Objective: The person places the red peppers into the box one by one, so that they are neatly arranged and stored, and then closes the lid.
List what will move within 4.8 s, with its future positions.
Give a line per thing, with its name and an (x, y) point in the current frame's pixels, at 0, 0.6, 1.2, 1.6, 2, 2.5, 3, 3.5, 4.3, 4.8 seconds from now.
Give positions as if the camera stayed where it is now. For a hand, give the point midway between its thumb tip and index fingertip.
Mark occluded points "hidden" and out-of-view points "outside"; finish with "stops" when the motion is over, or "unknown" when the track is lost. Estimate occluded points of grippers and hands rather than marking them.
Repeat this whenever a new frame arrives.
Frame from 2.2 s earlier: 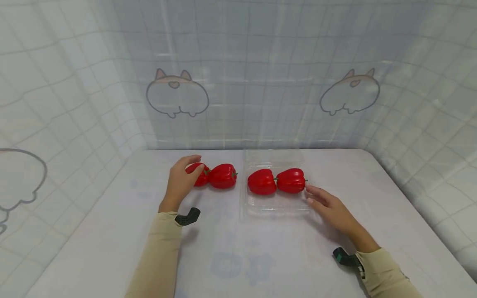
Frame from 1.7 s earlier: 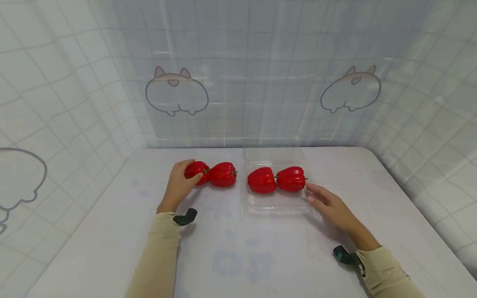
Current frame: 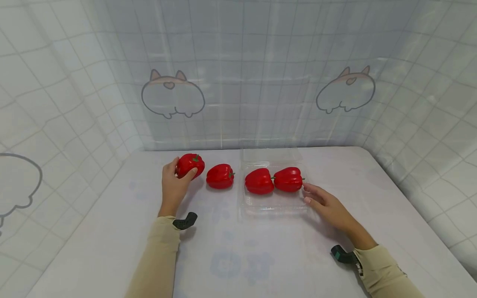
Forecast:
red bell pepper: (191, 166) (194, 165) (202, 164) (207, 164) (214, 166) (222, 170) (232, 174) (253, 178) (273, 181) (283, 185)
left hand: (179, 163) (182, 162) (190, 160) (196, 160) (202, 163) (210, 168) (221, 170) (244, 173) (267, 177) (276, 182)

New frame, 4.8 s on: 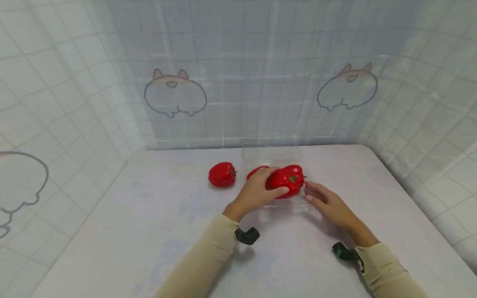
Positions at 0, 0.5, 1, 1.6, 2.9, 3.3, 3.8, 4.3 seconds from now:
red bell pepper: (284, 183) (289, 188) (292, 190) (293, 190) stops
left hand: (277, 180) (283, 185) (287, 188) (289, 190) stops

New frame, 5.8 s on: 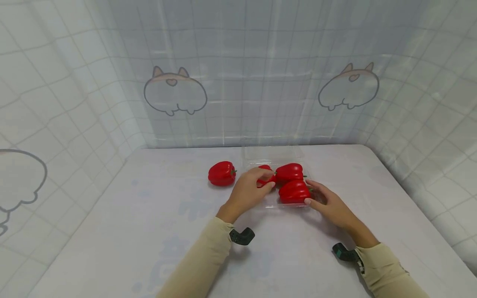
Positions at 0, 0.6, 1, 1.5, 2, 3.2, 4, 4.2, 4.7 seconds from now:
red bell pepper: (222, 174) (222, 174) (222, 174) (225, 174) (224, 173) (224, 172) (226, 172) (227, 172) (233, 169)
left hand: (268, 180) (235, 169) (222, 167) (219, 169) (220, 172) (217, 170) (216, 168) (216, 167) (221, 164)

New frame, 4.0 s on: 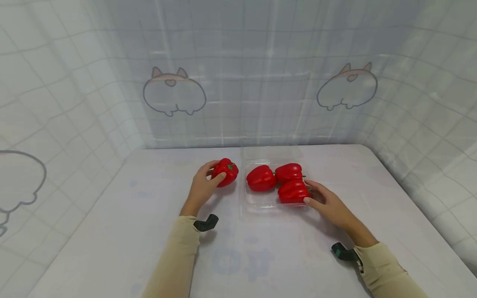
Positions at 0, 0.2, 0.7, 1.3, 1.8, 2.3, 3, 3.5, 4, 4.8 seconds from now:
red bell pepper: (224, 172) (226, 172) (231, 169) (242, 170) (249, 172) (256, 175) (262, 179) (262, 179) (262, 178) (265, 186)
left hand: (215, 169) (215, 168) (220, 164) (231, 164) (239, 166) (246, 171) (254, 176) (255, 179) (255, 179) (262, 182)

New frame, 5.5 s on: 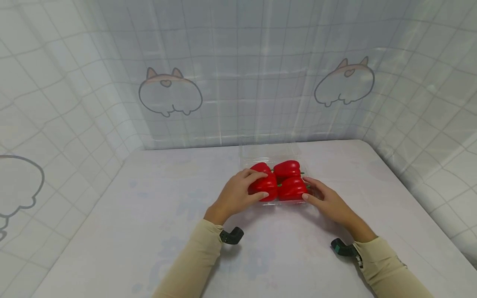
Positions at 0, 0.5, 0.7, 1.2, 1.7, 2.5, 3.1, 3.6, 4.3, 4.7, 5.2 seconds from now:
left hand: (261, 187) (259, 192) (259, 191) (259, 192) (254, 185) (236, 162) (235, 158) (236, 157) (236, 157) (236, 155) (232, 146)

